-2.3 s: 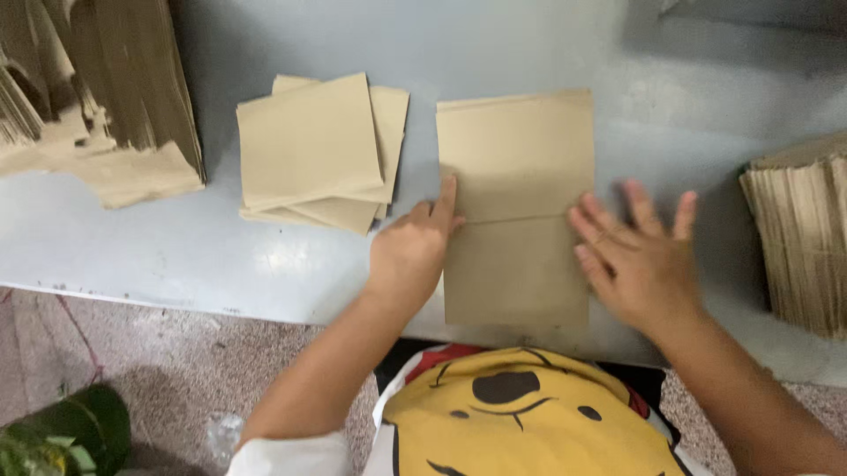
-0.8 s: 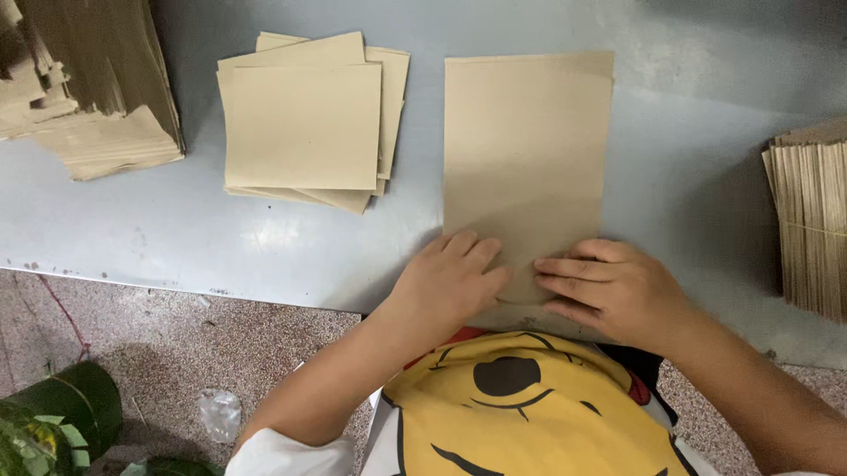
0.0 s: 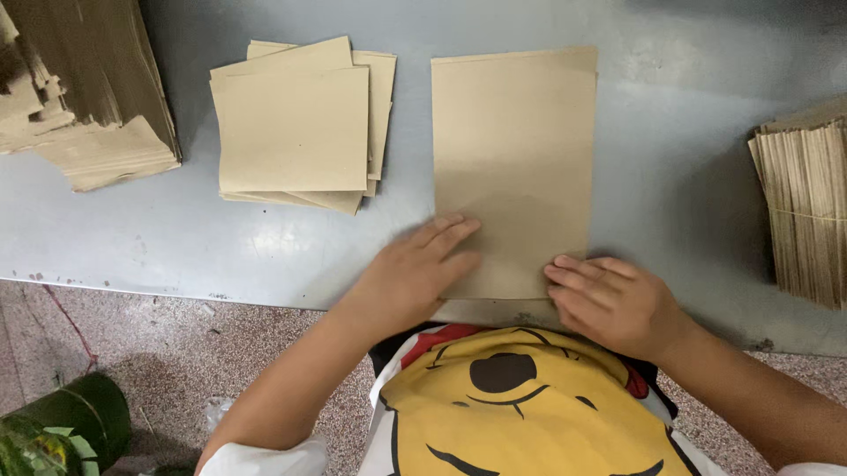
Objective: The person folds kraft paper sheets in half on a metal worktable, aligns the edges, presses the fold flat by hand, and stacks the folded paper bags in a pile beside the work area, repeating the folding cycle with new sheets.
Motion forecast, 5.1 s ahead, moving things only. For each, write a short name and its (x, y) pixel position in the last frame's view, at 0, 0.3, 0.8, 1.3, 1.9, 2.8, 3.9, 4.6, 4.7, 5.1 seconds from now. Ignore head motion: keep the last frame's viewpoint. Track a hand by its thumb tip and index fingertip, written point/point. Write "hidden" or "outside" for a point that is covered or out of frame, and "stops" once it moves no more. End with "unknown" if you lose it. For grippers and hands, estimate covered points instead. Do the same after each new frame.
kraft paper sheet: (512, 175) (517, 178) (511, 137) (514, 131) (516, 131) (310, 132) stops
kraft paper sheet: hidden (492, 255) (492, 255) (492, 255) (492, 255) (492, 255) (520, 174) (523, 133) (524, 134) (533, 127)
left hand: (440, 292)/(472, 258) (435, 221)/(457, 209) (456, 172)/(456, 152) (482, 194)/(458, 147) (492, 199)/(512, 167) (462, 305)/(460, 271) (441, 249)/(458, 231) (475, 152)/(463, 140) (481, 166)/(464, 140) (485, 186)/(474, 129)
right hand: (561, 300)/(560, 291) (593, 255)/(606, 234) (578, 168)/(610, 105) (494, 253)/(496, 193) (537, 319)/(531, 273) (540, 307)/(534, 276) (576, 308)/(580, 258) (584, 162)/(609, 105) (582, 163)/(606, 106) (507, 222)/(508, 181)

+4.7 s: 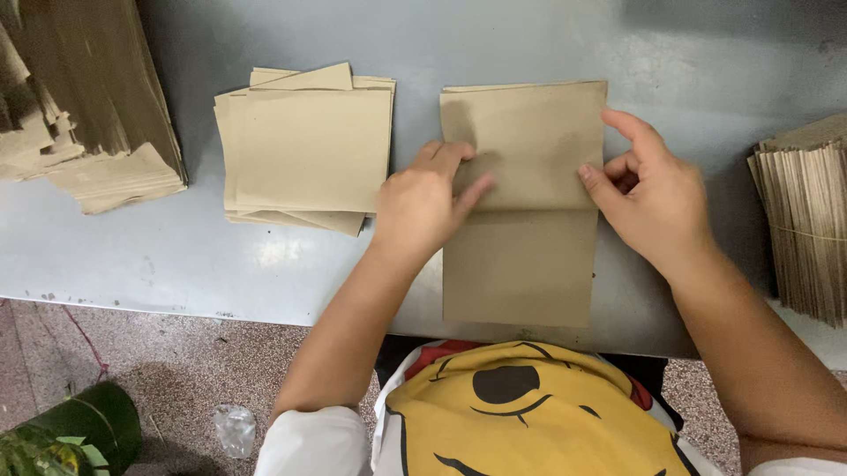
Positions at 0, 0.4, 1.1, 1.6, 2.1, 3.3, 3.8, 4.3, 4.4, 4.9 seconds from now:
kraft paper sheet: (524, 148) (533, 142) (531, 129) (323, 155) (323, 155) (323, 155) (323, 155) hidden hidden hidden
kraft paper sheet: (519, 268) (519, 268) (519, 268) (526, 190) (536, 152) (549, 133) (345, 89) (308, 156) stops
kraft paper sheet: hidden hidden hidden hidden (515, 264) (515, 264) (515, 264) (497, 194) (517, 169) (536, 149)
left hand: (482, 179)/(465, 154) (487, 198)/(475, 142) (466, 195)/(490, 163) (405, 280)/(391, 210) (472, 186)/(445, 115) (473, 185)/(474, 178) (261, 153)/(258, 134) (384, 239)/(388, 200) (392, 221)/(370, 164) (480, 282)/(478, 260)
right hand: (583, 174)/(606, 117) (510, 235)/(509, 194) (534, 325)/(531, 284) (555, 303)/(559, 294) (590, 192)/(631, 116) (524, 194)/(526, 186) (651, 210)/(656, 198) (522, 310)/(516, 255) (533, 290)/(531, 236) (538, 264)/(538, 247)

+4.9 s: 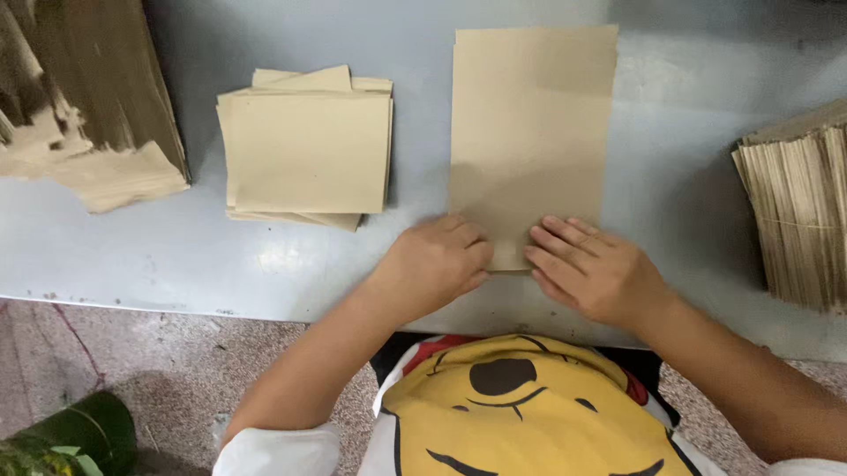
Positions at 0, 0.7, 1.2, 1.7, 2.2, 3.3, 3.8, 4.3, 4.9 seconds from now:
kraft paper sheet: (531, 149) (530, 149) (531, 151) (530, 150) (509, 173) (502, 156) (503, 150) (310, 140) (315, 142)
kraft paper sheet: hidden hidden hidden hidden (527, 273) (527, 273) (527, 273) (507, 174) (510, 167)
left hand: (478, 282)/(475, 260) (475, 280)/(477, 250) (477, 282)/(484, 254) (462, 265)/(485, 241) (463, 243)/(472, 220) (471, 224)/(448, 173) (489, 230)/(507, 198) (290, 187)/(310, 153) (469, 296)/(479, 281)
right hand: (535, 264)/(535, 246) (543, 267)/(538, 252) (535, 273)/(541, 249) (535, 270)/(536, 250) (582, 238)/(571, 211) (505, 261)/(500, 218) (564, 324)/(555, 272) (542, 311)/(535, 249) (529, 294)/(530, 262)

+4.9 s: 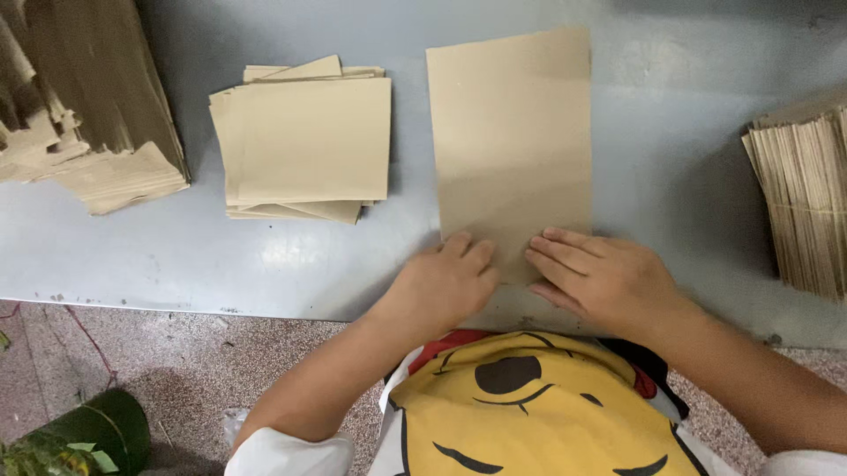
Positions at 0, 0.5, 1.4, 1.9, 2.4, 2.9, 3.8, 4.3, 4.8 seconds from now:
kraft paper sheet: (512, 159) (513, 152) (517, 161) (509, 151) (503, 145) (503, 133) (312, 127) (305, 138) (305, 138)
kraft paper sheet: hidden hidden (510, 259) (510, 259) (510, 259) (510, 259) (510, 259) (516, 160) (516, 157)
left hand: (474, 290)/(483, 275) (483, 271)/(478, 259) (454, 218)/(458, 191) (455, 201)/(457, 173) (452, 205)/(454, 170) (450, 208)/(463, 179) (254, 188)/(280, 149) (478, 295)/(483, 280) (495, 287)/(487, 270)
right hand: (534, 286)/(535, 254) (551, 278)/(538, 251) (583, 247)/(584, 174) (567, 193)/(604, 113) (514, 233)/(504, 210) (503, 210)/(483, 186) (544, 288)/(532, 268) (551, 292)/(549, 257) (553, 292)/(546, 256)

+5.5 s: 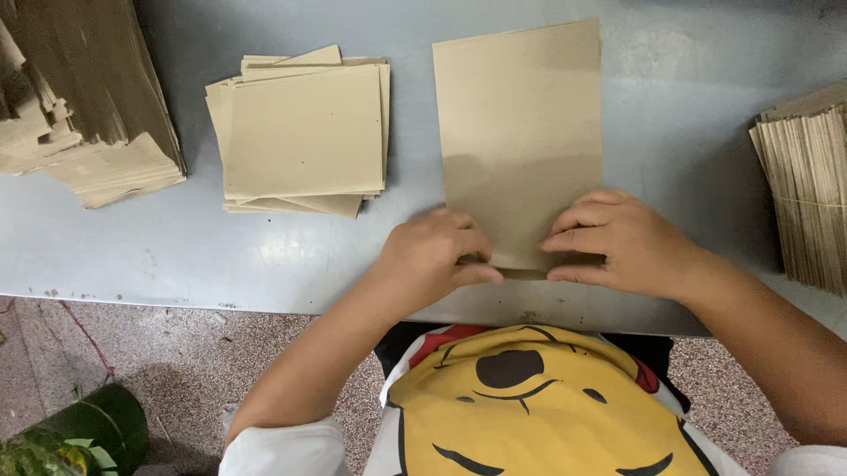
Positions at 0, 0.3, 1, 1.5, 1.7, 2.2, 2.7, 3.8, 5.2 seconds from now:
kraft paper sheet: (520, 148) (519, 146) (513, 132) (508, 124) (508, 113) (524, 128) (306, 134) (297, 131) (297, 131)
kraft paper sheet: hidden hidden (523, 246) (523, 246) (523, 246) (523, 246) (525, 183) (512, 155) (522, 128)
left hand: (493, 279)/(478, 258) (492, 263)/(485, 255) (462, 171)/(453, 134) (477, 202)/(485, 166) (459, 182)/(477, 146) (466, 190)/(486, 156) (258, 209)/(281, 165) (499, 277)/(493, 262) (461, 175)/(443, 138)
right hand: (554, 281)/(547, 251) (556, 272)/(550, 257) (567, 148)/(612, 68) (563, 141)/(589, 77) (540, 166)/(544, 148) (550, 199)/(523, 185) (556, 321)/(549, 268) (559, 281)/(545, 243) (571, 121)/(579, 96)

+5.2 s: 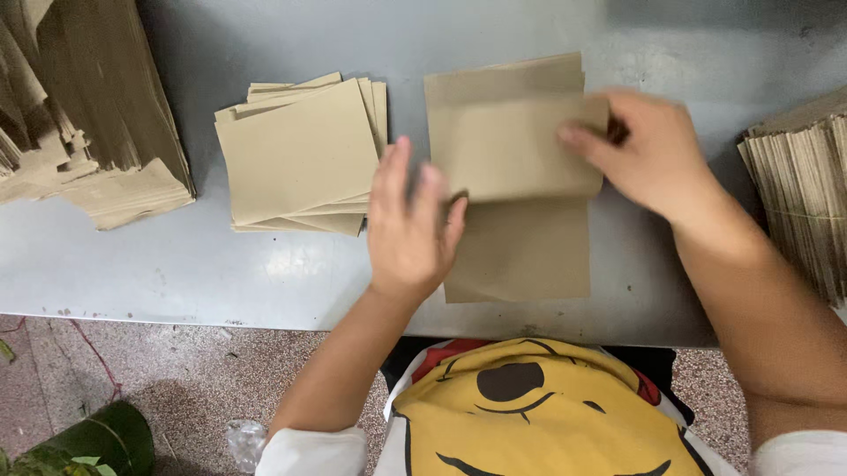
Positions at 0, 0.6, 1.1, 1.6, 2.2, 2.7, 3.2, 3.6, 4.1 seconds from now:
kraft paper sheet: (516, 145) (509, 118) (507, 117) (536, 160) (544, 219) (529, 226) (530, 232) (521, 227) (568, 306)
left hand: (460, 191)/(441, 156) (475, 191)/(493, 155) (470, 192)/(487, 158) (475, 230)/(492, 190) (448, 237)/(458, 233) (466, 215)/(417, 156) (470, 202)/(473, 182) (455, 204)/(460, 213) (536, 312)/(522, 319)
right hand: (566, 136)/(573, 111) (550, 93)/(569, 29) (550, 95)/(569, 38) (544, 211)/(539, 207) (648, 235)/(623, 212) (583, 228)/(594, 231) (596, 210)/(592, 205) (593, 207)/(582, 209) (602, 234)/(613, 231)

